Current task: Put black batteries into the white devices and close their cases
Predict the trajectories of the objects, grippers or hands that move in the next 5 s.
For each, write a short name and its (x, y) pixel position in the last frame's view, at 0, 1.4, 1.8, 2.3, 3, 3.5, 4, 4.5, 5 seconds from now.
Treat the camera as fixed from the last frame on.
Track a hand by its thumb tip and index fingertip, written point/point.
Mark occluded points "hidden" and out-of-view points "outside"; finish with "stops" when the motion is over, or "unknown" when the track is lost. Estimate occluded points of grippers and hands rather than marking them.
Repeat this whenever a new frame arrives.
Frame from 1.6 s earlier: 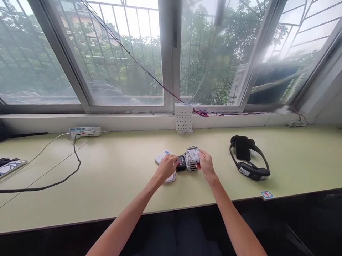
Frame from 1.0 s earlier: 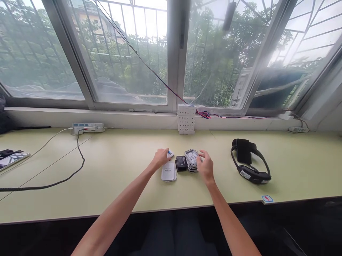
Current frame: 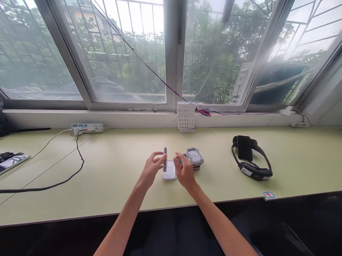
white device body: (165, 159) (176, 161) (175, 164) (176, 162) (177, 163) (175, 164) (174, 164) (183, 167) (204, 156)
white back cover: (164, 159) (175, 159) (167, 159) (165, 165) (167, 169) stops
black battery: hidden hidden (173, 163) (175, 161) (175, 161) (172, 162) (172, 162) (169, 157) (183, 158)
left hand: (166, 154)/(165, 154) (169, 171)/(175, 162) (159, 164)/(160, 156) (162, 167)/(161, 163) (173, 169)/(173, 167) (171, 172)/(174, 164) (165, 170)/(173, 161) (163, 159)/(167, 154) (182, 162)/(187, 163)
right hand: (177, 160)/(175, 154) (178, 160)/(176, 154) (177, 161)/(175, 156) (178, 160)/(177, 156) (179, 160)/(176, 159) (175, 162)/(173, 156) (175, 162)/(173, 155) (188, 163)/(181, 163) (209, 153)/(200, 153)

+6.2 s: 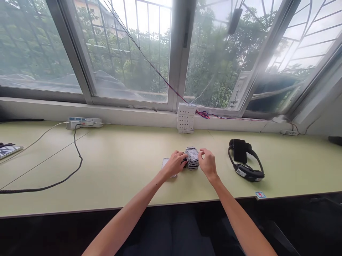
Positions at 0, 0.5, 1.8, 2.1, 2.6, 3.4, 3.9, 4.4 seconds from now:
white device body: (192, 153) (193, 154) (193, 153) (192, 152) (191, 151) (186, 148) (184, 147) (182, 143)
white back cover: (166, 163) (166, 163) (172, 167) (173, 168) (174, 168) (184, 171) stops
stack of open white devices: (192, 161) (192, 161) (192, 159) (191, 158) (191, 157) (185, 152) (183, 151) (180, 148)
stack of white covers: (167, 166) (167, 166) (173, 169) (174, 170) (174, 170) (184, 173) stops
left hand: (187, 161)/(189, 160) (164, 162)/(164, 160) (165, 170)/(169, 166) (167, 176)/(171, 168) (166, 174)/(169, 168) (180, 178)/(178, 176) (182, 178)/(179, 174) (181, 176)/(176, 157)
right hand: (200, 152)/(199, 150) (205, 163)/(204, 159) (206, 150)/(198, 152) (204, 147)/(196, 150) (203, 147)/(194, 150) (197, 140)/(186, 144) (197, 142)/(187, 144) (197, 149)/(190, 150)

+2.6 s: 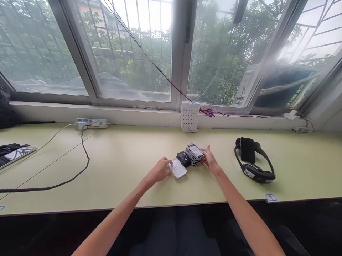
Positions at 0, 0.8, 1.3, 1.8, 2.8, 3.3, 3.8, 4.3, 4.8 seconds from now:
white device body: (196, 151) (190, 147) (188, 146) (185, 143) stops
white back cover: (178, 169) (189, 171) (191, 169) (189, 169) (185, 164) stops
stack of open white devices: (195, 156) (189, 151) (188, 149) (185, 143) stops
stack of white covers: (178, 171) (189, 173) (191, 172) (189, 171) (185, 166) stops
left hand: (171, 173)/(174, 167) (185, 178)/(183, 175) (186, 177)/(184, 174) (185, 176)/(180, 157) (181, 164)/(175, 151) (166, 152)/(167, 154) (167, 154)/(167, 155) stops
right hand: (208, 146)/(199, 149) (201, 139)/(190, 143) (202, 141)/(191, 143) (202, 148)/(194, 150) unknown

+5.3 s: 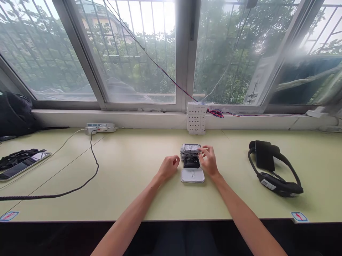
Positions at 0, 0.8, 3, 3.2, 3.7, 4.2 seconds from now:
white device body: (191, 148) (196, 145) (174, 159) stops
left hand: (179, 160)/(180, 164) (177, 154)/(177, 161) (167, 152)/(170, 154) (166, 152)/(169, 154) (164, 150)/(168, 153) (163, 149)/(168, 153)

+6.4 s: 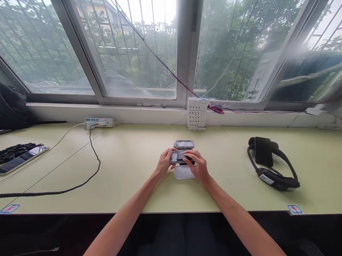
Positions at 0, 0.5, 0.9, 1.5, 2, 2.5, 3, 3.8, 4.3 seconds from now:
left hand: (173, 149)/(178, 152) (174, 150)/(179, 152) (175, 150)/(180, 153) (176, 151)/(180, 154) (180, 154)/(181, 153) (179, 153)/(181, 151) stops
right hand: (186, 159)/(184, 156) (187, 159)/(183, 157) (187, 160)/(182, 158) (186, 160)/(182, 159) (185, 160)/(181, 158) (189, 156)/(189, 148) (188, 157)/(187, 149) stops

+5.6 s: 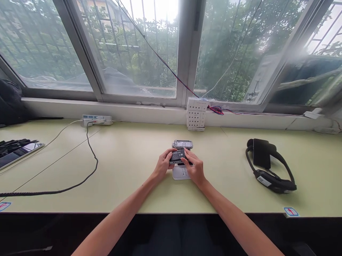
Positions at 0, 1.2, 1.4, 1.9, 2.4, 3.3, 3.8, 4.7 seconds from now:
white device body: (178, 159) (181, 158) (181, 158) (181, 158) (181, 158) (180, 159) (170, 153) (168, 154)
black battery: (178, 155) (181, 154) (182, 154) (181, 159) (180, 160) (180, 160) (170, 153) (168, 153)
left hand: (174, 152)/(177, 152) (179, 155)/(178, 153) (180, 156)/(178, 154) (179, 155)/(180, 158) (179, 155)/(179, 158) (179, 155)/(178, 159) (169, 147)/(170, 151) (165, 147)/(167, 151)
right hand: (184, 158)/(181, 152) (187, 154)/(190, 146) (185, 154)/(187, 154) (184, 156)/(183, 153) (184, 156)/(184, 154) (184, 156)/(183, 154) (181, 160)/(180, 159) (173, 181)/(172, 169)

